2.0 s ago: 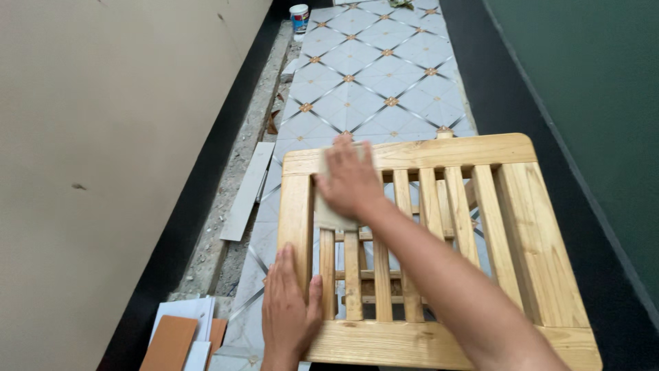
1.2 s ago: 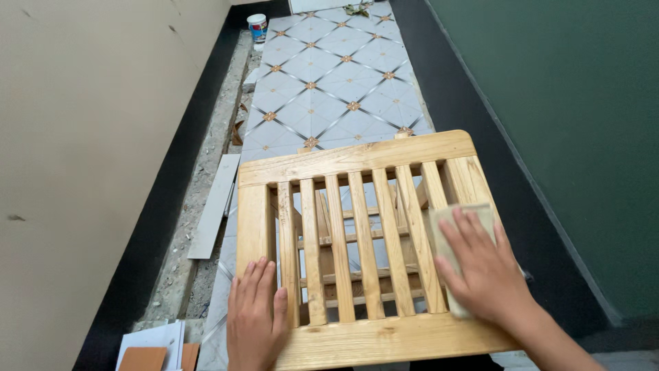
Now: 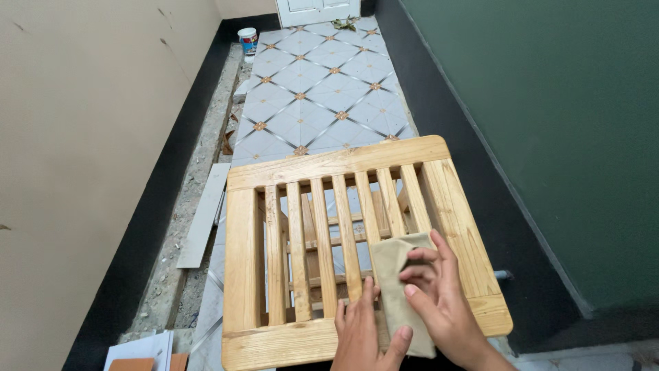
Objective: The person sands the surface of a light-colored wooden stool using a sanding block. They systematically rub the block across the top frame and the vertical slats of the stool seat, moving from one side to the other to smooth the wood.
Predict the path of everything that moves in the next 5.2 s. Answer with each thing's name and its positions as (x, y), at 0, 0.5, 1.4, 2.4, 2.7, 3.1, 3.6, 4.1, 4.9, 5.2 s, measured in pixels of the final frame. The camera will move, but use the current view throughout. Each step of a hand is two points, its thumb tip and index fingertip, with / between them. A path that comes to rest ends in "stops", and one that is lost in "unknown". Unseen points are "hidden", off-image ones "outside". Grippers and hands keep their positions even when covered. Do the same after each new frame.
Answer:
beige folded cloth: (404, 292) (376, 288) (384, 306) (372, 237) (363, 200) (382, 165) (423, 240) (287, 288) (444, 269) (368, 303)
left hand: (408, 333)/(363, 283) (344, 305)/(339, 274) (318, 297)/(323, 293) (370, 242)/(358, 210) (360, 199)/(348, 171) (379, 164)/(371, 140) (419, 241)/(409, 205) (289, 301)/(268, 269) (443, 271)/(432, 233) (376, 327)/(355, 289)
right hand: (409, 289)/(430, 234) (442, 276)/(432, 248) (429, 295)/(423, 294) (364, 240)/(369, 204) (358, 197)/(362, 168) (381, 159)/(382, 137) (421, 240)/(425, 204) (276, 309)/(277, 260) (451, 274)/(450, 237) (370, 340)/(370, 284)

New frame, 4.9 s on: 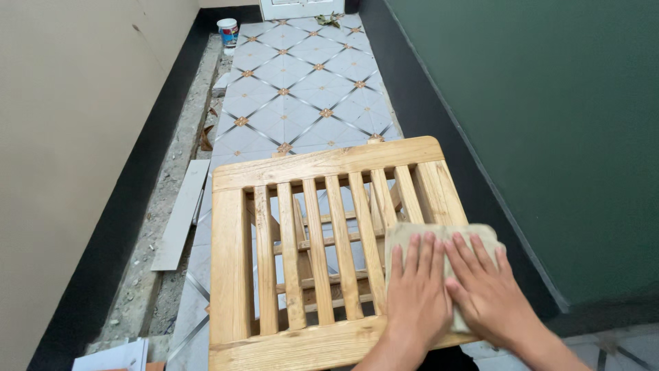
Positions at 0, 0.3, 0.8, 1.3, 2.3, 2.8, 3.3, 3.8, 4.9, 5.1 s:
beige folded cloth: (445, 276) (367, 311) (301, 263) (430, 293) (355, 318) (435, 262) (420, 297) (338, 296) (300, 272) (269, 238)
left hand: (444, 279)/(433, 240) (373, 335)/(353, 297) (303, 271)/(286, 239) (431, 296)/(420, 258) (355, 337)/(335, 302) (437, 260)/(424, 225) (422, 300)/(403, 262) (339, 304)/(319, 269) (298, 278)/(282, 246) (269, 243)/(253, 214)
right hand: (451, 282)/(450, 244) (370, 351)/(371, 293) (300, 274)/(296, 235) (441, 298)/(440, 259) (368, 342)/(356, 300) (444, 268)/(437, 230) (431, 306)/(420, 265) (348, 306)/(337, 267) (307, 282)/(297, 245) (273, 247)/(265, 215)

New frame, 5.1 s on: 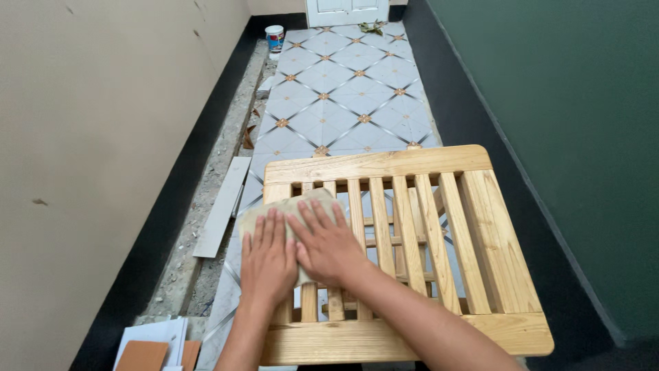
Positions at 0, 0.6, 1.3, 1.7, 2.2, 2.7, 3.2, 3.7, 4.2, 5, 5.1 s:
beige folded cloth: (292, 235) (336, 315) (468, 270) (424, 197) (348, 168) (281, 201) (280, 279) (313, 312) (422, 315) (455, 234) (448, 213)
left hand: (292, 240)/(278, 212) (336, 337)/(315, 304) (470, 273)/(454, 236) (425, 198)/(414, 168) (347, 169)/(336, 146) (274, 209)/(262, 184) (276, 289)/(259, 258) (306, 331)/(289, 298) (415, 331)/(396, 292) (460, 234)/(442, 199) (451, 216)/(435, 182)
right hand: (296, 244)/(289, 213) (350, 341)/(338, 299) (480, 276)/(474, 239) (434, 201)/(428, 172) (355, 171)/(350, 144) (282, 210)/(275, 181) (285, 290)/(277, 254) (321, 334)/(311, 294) (434, 337)/(428, 295) (467, 236)/(459, 204) (459, 217)/(454, 186)

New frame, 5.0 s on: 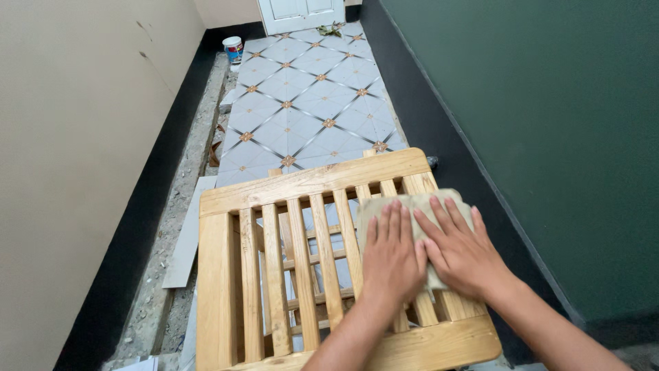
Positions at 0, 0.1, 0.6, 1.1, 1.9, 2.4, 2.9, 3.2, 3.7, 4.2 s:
beige folded cloth: (417, 240) (409, 219) (328, 181) (244, 216) (270, 334) (426, 319) (412, 275) (330, 291) (243, 309) (347, 223)
left hand: (421, 241)/(402, 207) (411, 222)/(395, 190) (327, 181)/(314, 156) (242, 220)/(227, 195) (275, 351)/(246, 319) (433, 329)/(407, 287) (415, 280)/(396, 244) (329, 293)/(311, 259) (242, 318)/(217, 288) (350, 222)/(326, 197)
right hand: (429, 241)/(421, 209) (420, 223)/(415, 192) (334, 182)/(331, 155) (248, 218)/(246, 187) (277, 351)/(270, 308) (442, 334)/(438, 292) (425, 278)/(421, 239) (333, 291)/(330, 251) (245, 313)/(240, 274) (351, 224)/(349, 192)

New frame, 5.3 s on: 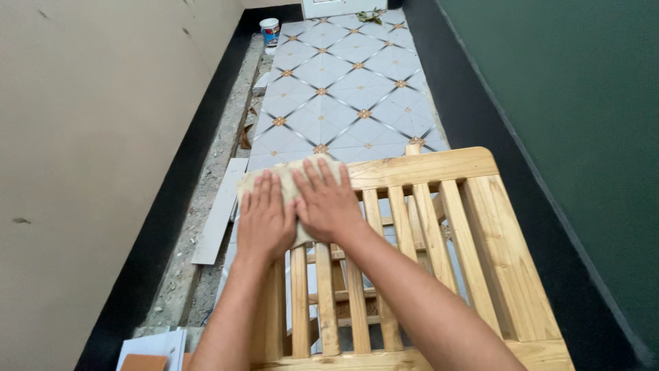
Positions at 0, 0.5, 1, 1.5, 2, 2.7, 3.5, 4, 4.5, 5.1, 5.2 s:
beige folded cloth: (291, 199) (334, 185) (424, 176) (457, 251) (474, 325) (301, 317) (378, 330) (479, 297) (374, 202) (303, 195) (323, 188)
left hand: (291, 198)/(273, 174) (331, 187)/(313, 160) (423, 175)/(405, 144) (462, 253)/(438, 215) (474, 332)/(446, 286) (299, 322)/(278, 285) (373, 342)/(346, 303) (485, 305)/(471, 262) (375, 202)/(361, 172) (298, 195)/(284, 170) (320, 189)/(305, 163)
right hand: (297, 198)/(296, 167) (338, 186)/(337, 157) (432, 175)/(432, 148) (470, 254)/(468, 217) (485, 333)/(482, 288) (309, 324)/(308, 281) (386, 348)/(383, 303) (495, 305)/(492, 263) (383, 202)/(381, 170) (310, 196)/(307, 166) (329, 190)/(328, 160)

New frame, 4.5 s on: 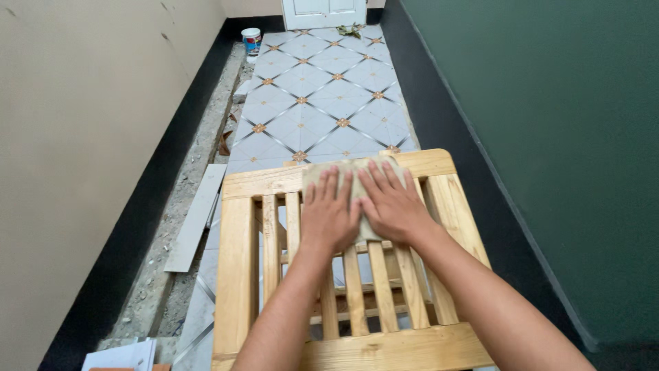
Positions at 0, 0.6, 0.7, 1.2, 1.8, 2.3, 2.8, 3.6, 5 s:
beige folded cloth: (355, 198) (286, 191) (307, 185) (423, 187) (422, 234) (409, 214) (406, 233) (405, 242) (386, 172)
slatted wooden stool: (350, 261) (350, 261) (350, 261) (350, 261) (352, 288) (348, 259) (358, 265) stops
left hand: (356, 198)/(344, 169) (282, 191)/(269, 166) (303, 185)/(289, 160) (422, 186)/(408, 156) (423, 260)/(406, 228) (411, 239)/(399, 208) (431, 356)/(417, 296) (414, 344)/(418, 319) (272, 219)/(246, 197)
right hand: (363, 198)/(363, 168) (293, 191)/(291, 162) (312, 185)/(312, 157) (430, 190)/(432, 161) (429, 264)/(435, 232) (419, 245)/(426, 215) (416, 242)/(421, 207) (404, 251)/(398, 217) (356, 177)/(366, 146)

